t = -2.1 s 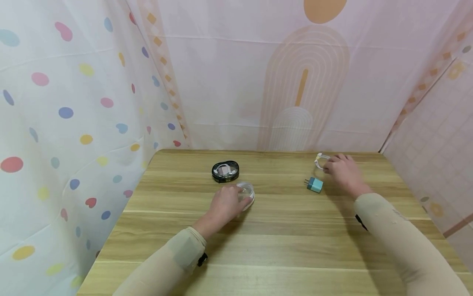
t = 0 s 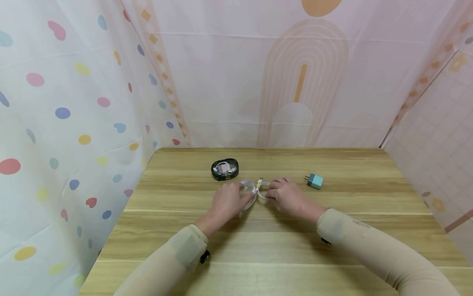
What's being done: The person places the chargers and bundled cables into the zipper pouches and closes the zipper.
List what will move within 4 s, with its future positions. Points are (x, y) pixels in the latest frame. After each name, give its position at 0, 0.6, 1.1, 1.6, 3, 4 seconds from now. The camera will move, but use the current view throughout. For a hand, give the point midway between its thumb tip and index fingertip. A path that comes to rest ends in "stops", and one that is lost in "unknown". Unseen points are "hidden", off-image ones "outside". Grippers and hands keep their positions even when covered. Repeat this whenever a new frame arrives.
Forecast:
coiled white cable: (265, 191) (262, 193) (260, 193) (256, 192) stops
right hand: (255, 198) (253, 202) (255, 196) (252, 193) (243, 201) (241, 203)

